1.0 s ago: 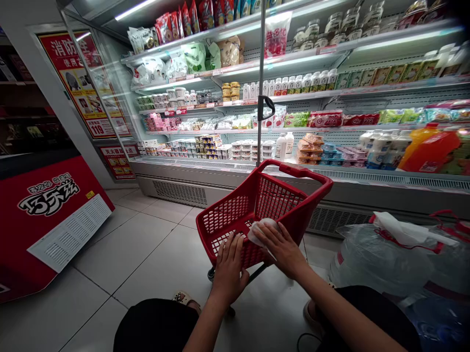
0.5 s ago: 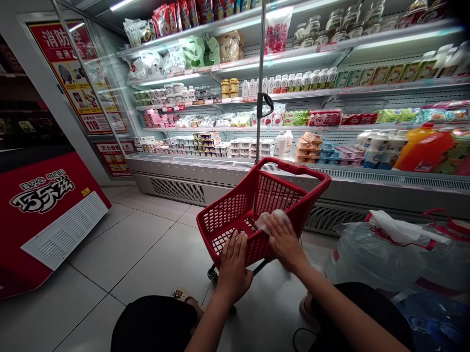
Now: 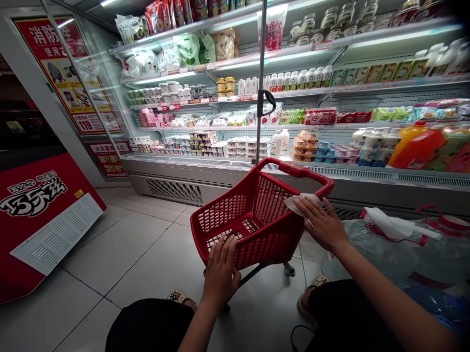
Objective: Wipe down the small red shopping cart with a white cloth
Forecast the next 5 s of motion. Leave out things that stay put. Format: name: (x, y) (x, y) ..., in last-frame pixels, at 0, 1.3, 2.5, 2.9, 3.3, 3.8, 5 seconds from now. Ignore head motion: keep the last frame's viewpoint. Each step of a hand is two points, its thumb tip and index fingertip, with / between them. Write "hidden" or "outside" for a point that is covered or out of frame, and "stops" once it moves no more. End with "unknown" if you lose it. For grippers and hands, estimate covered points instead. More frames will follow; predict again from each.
white cloth: (300, 203) (310, 198) (263, 229) (288, 207) (254, 236) (269, 232) (278, 213)
left hand: (231, 267)/(237, 240) (247, 263)/(254, 236) (250, 258)/(257, 232) (226, 257)/(238, 236) (226, 258)/(241, 238) (239, 263)/(249, 247) (240, 260)/(243, 244)
right hand: (304, 218)/(295, 201) (318, 210)/(308, 192) (266, 248)/(255, 230) (289, 221)/(283, 204) (262, 254)/(249, 236) (261, 247)/(251, 228) (279, 226)/(270, 212)

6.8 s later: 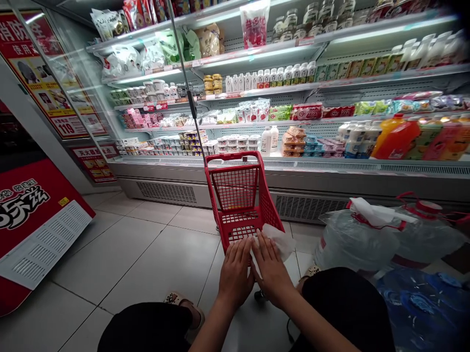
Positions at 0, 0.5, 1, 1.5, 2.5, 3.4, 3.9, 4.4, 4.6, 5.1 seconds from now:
small red shopping cart: (241, 205) (238, 205) (235, 209) (233, 213) (231, 210) (234, 211) (235, 212) (238, 215) stops
white cloth: (273, 244) (253, 257) (257, 255) (237, 255) (257, 255) (262, 256) (242, 235) (250, 243) (236, 231) (232, 226)
left hand: (249, 264)/(254, 239) (236, 254)/(243, 256) (262, 260)/(269, 240) (223, 263)/(238, 253) (258, 275)/(262, 255) (250, 276)/(271, 253) (244, 245)/(250, 233) (245, 253)/(256, 241) (237, 238)/(244, 224) (232, 233)/(239, 221)
right hand: (255, 262)/(254, 238) (265, 266)/(266, 233) (279, 263)/(276, 234) (280, 254)/(277, 229) (282, 250)/(280, 223) unknown

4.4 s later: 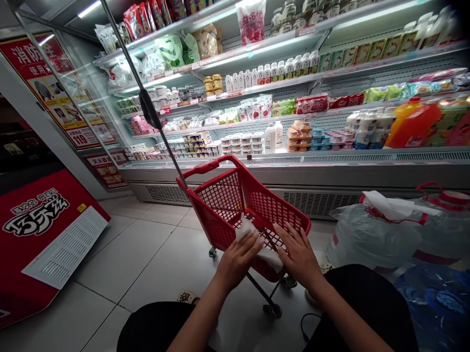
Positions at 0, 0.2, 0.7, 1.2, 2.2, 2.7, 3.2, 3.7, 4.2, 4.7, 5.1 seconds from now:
white cloth: (256, 242) (241, 231) (237, 226) (246, 231) (247, 230) (219, 215) (246, 228) (199, 214) (251, 228) (230, 222) (224, 222)
left hand: (252, 253)/(262, 240) (243, 238)/(249, 224) (237, 233)/(244, 221) (241, 237)/(251, 223) (245, 239)/(254, 224) (218, 222)/(226, 212) (240, 235)/(250, 222) (200, 227)/(206, 211) (245, 237)/(253, 225) (234, 229)/(236, 219) (220, 229)/(226, 217)
right hand: (279, 246)/(273, 226) (280, 242)/(278, 222) (270, 238)/(270, 217) (269, 247)/(263, 240) (281, 249)/(275, 230) (285, 247)/(275, 231) (283, 229)/(278, 213) (288, 226)/(284, 212) (279, 230)/(275, 215) stops

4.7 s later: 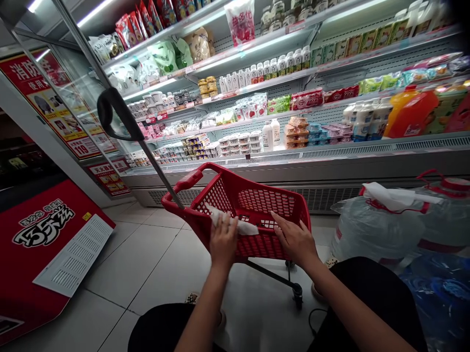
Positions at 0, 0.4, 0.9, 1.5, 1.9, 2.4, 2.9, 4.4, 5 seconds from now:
small red shopping cart: (236, 213) (236, 215) (235, 213) (235, 210) (233, 208) (234, 209) (232, 204) (248, 204) (258, 203)
white cloth: (231, 221) (226, 222) (210, 212) (225, 217) (243, 226) (248, 222) (221, 211) (241, 235) (238, 233)
left hand: (235, 228)/(237, 218) (221, 228)/(227, 217) (218, 221)/(221, 210) (227, 229)/(236, 217) (260, 241)/(268, 225) (254, 237)/(257, 220) (229, 224)/(232, 209) (240, 255)/(246, 236) (244, 251)/(251, 233)
right hand: (277, 227)/(272, 212) (279, 228)/(274, 212) (267, 232)/(265, 214) (259, 239)/(258, 217) (261, 238)/(262, 216) (268, 235)/(275, 211) (259, 244)/(263, 218) (268, 235)/(264, 214) (277, 234)/(263, 217)

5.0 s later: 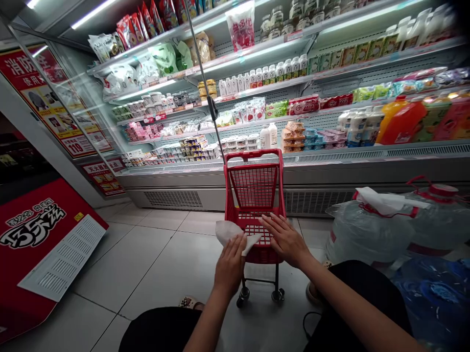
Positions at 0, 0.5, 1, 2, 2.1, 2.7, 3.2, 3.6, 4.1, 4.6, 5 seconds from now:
white cloth: (235, 236) (241, 246) (231, 243) (242, 247) (246, 254) (242, 249) (263, 258) (271, 243) (272, 251) (270, 248) (262, 255)
left hand: (241, 254)/(247, 235) (256, 261)/(261, 241) (223, 251)/(230, 232) (254, 269)/(258, 248) (262, 270)/(265, 250) (264, 274)/(271, 268) (242, 250)/(240, 230) (245, 250)/(243, 231) (239, 253)/(240, 234) (232, 253)/(233, 236) (235, 252)/(233, 233)
right hand: (273, 237)/(260, 219) (259, 246)/(252, 226) (254, 251)/(252, 225) (251, 252)/(249, 225) (252, 251)/(250, 224) (255, 278)/(245, 236) (279, 258)/(262, 251) (279, 256)/(265, 242) (294, 241)/(274, 233) (287, 242)/(275, 228) (253, 264)/(244, 245)

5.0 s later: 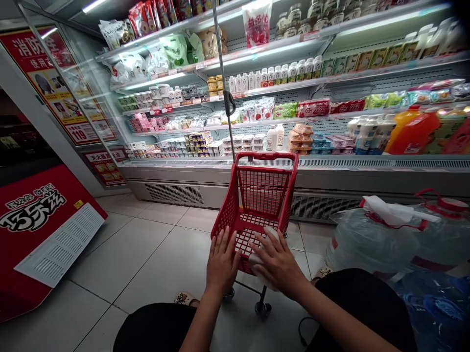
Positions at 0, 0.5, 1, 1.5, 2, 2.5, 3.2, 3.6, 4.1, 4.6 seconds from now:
small red shopping cart: (256, 211) (255, 212) (252, 213) (250, 213) (249, 214) (244, 211) (239, 209) (240, 212) (246, 212) (255, 212)
white cloth: (266, 256) (282, 229) (261, 248) (256, 243) (272, 230) (247, 243) (248, 231) (265, 211) (238, 237) (258, 230)
left hand: (237, 251)/(237, 231) (242, 254)/(244, 238) (230, 253)/(233, 236) (228, 255)/(233, 240) (237, 258)/(241, 253) (236, 245)/(227, 227) (236, 252)/(240, 235) (233, 255)/(239, 239) (224, 253)/(219, 228) (230, 253)/(222, 227)
right hand: (256, 265)/(248, 244) (283, 232)/(270, 224) (257, 264)/(243, 259) (253, 262)/(238, 254) (275, 235)/(266, 232) (255, 255)/(242, 244) (252, 243)/(240, 233) (266, 217)/(257, 210) (244, 248)/(229, 238) (256, 239)/(247, 225)

